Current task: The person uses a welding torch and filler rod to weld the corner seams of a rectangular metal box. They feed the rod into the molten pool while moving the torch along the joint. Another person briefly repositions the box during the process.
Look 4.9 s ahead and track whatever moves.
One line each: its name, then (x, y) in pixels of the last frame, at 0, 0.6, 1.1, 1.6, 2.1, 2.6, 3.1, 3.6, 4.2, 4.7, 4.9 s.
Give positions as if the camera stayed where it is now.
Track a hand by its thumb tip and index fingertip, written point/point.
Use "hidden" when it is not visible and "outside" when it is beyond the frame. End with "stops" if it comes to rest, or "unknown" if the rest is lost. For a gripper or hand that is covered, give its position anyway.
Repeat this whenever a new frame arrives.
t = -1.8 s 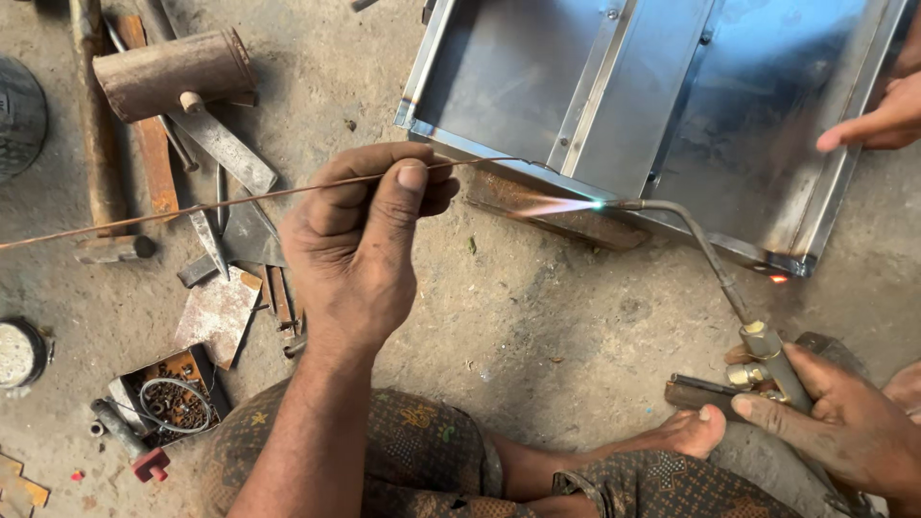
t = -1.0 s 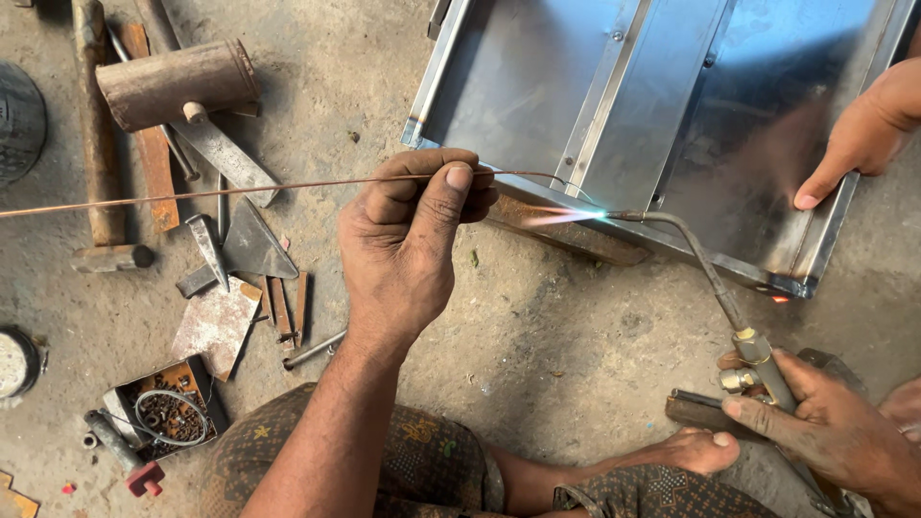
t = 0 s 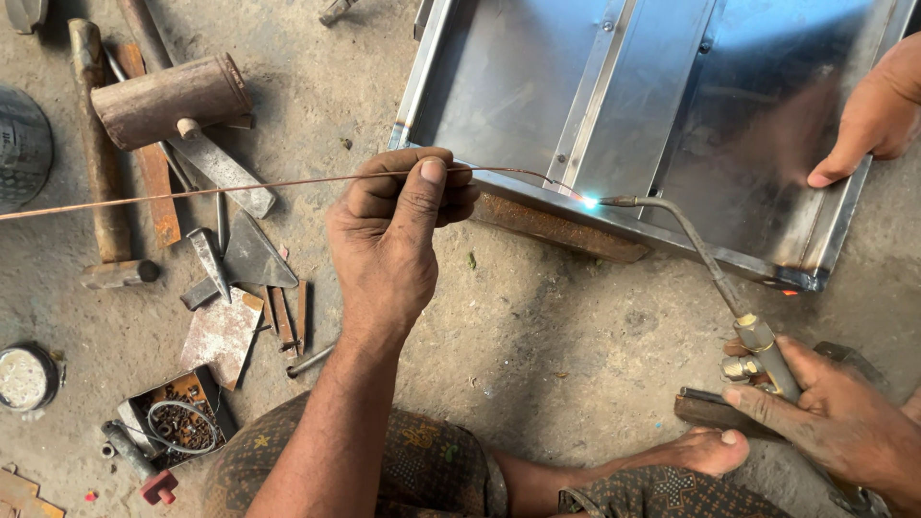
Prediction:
right hand: (732, 392)/(778, 358) (739, 390)/(766, 362) (735, 385)/(754, 358) (737, 387)/(783, 362) (733, 387)/(741, 362) (735, 387)/(740, 359) (736, 389)/(746, 361) (736, 368)/(768, 396) (730, 368)/(764, 397) (732, 368)/(763, 395) (730, 371)/(752, 392)

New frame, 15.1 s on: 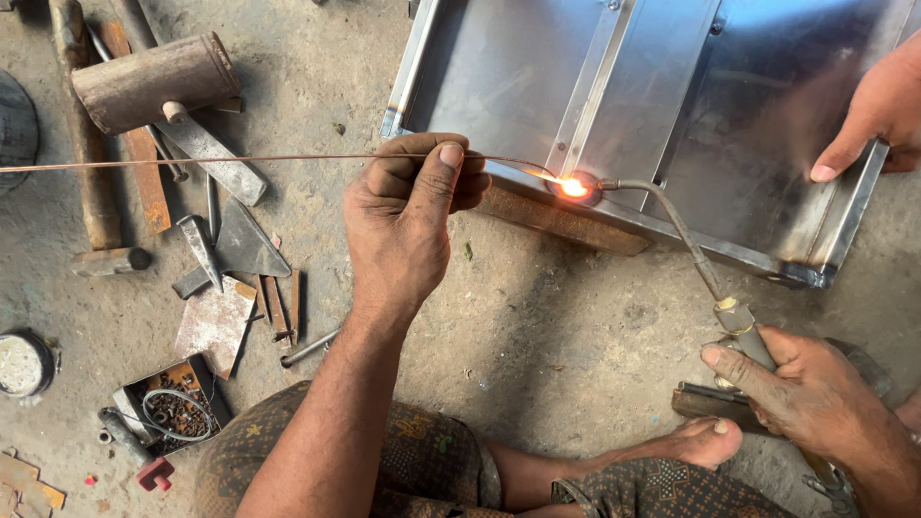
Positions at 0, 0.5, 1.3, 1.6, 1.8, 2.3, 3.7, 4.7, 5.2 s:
gas welding torch: (727, 305) (722, 304) (723, 303) (724, 302) (723, 303) (723, 303) (793, 347) (789, 344) (784, 343)
thin copper-coloured filler rod: (294, 157) (294, 156) (296, 156) (298, 155) (299, 155) (301, 155) (345, 230) stops
left hand: (449, 153)/(462, 146) (449, 152)/(462, 144) (453, 153)/(466, 146) (455, 154)/(465, 146) (454, 152)/(464, 144) (456, 154)/(468, 148) (542, 209)/(553, 192) stops
right hand: (713, 356)/(743, 383) (710, 356)/(736, 382) (711, 354)/(736, 379) (711, 354)/(735, 379) (711, 354)/(735, 379) (710, 354)/(735, 379) (772, 398)/(789, 416) (770, 393)/(786, 413) (769, 394)/(782, 409)

